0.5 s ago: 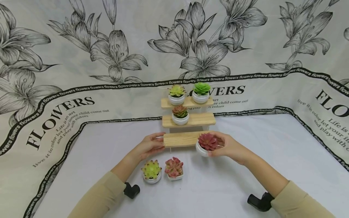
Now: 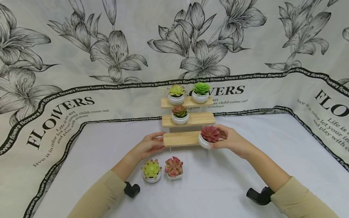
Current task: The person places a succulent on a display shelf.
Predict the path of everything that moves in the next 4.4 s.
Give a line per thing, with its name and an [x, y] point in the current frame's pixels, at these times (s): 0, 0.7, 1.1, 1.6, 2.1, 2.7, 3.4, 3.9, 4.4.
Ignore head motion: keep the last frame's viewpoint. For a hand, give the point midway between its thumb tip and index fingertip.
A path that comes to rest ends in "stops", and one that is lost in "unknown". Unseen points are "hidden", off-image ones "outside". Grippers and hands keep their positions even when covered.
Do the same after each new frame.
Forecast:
dark red succulent in round white pot: [209, 137] [211, 126] [211, 121] [208, 116] [207, 113] stops
right hand: [214, 136] [216, 126] [215, 121] [212, 116] [212, 113] [213, 113] [219, 118] [218, 126] [209, 134]

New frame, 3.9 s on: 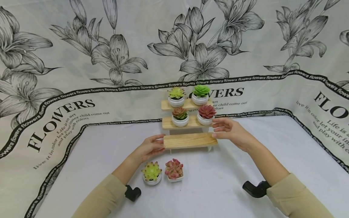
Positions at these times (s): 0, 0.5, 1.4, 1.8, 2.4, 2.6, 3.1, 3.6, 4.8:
pink succulent in square white pot: [174, 170] [174, 170] [174, 170] [174, 170] [174, 170] [174, 170] [176, 167] [179, 157] [182, 138]
right hand: [217, 128] [209, 136] [187, 161] [182, 167] [179, 173] [179, 172] [180, 168] [184, 157] [187, 137]

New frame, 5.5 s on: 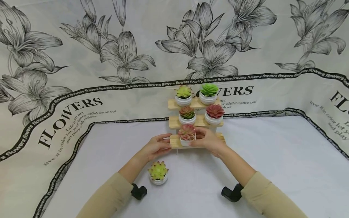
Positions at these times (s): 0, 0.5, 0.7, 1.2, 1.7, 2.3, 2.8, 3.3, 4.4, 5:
yellow-green succulent in round white pot: [158, 173] [158, 173] [158, 173] [158, 173] [158, 173] [158, 173] [158, 173] [158, 172] [163, 175] [180, 171]
right hand: [195, 137] [202, 138] [205, 142] [200, 152] [187, 161] [173, 169] [166, 171] [164, 172] [168, 175] [184, 171]

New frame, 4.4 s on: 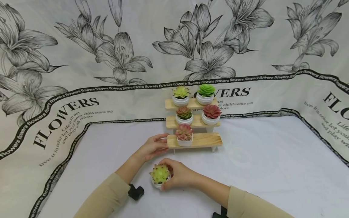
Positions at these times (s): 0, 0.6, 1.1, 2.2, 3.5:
yellow-green succulent in round white pot: [160, 176] [177, 172] [191, 163] [209, 139] [207, 135]
right hand: [165, 176] [181, 172] [195, 163] [212, 137] [213, 134]

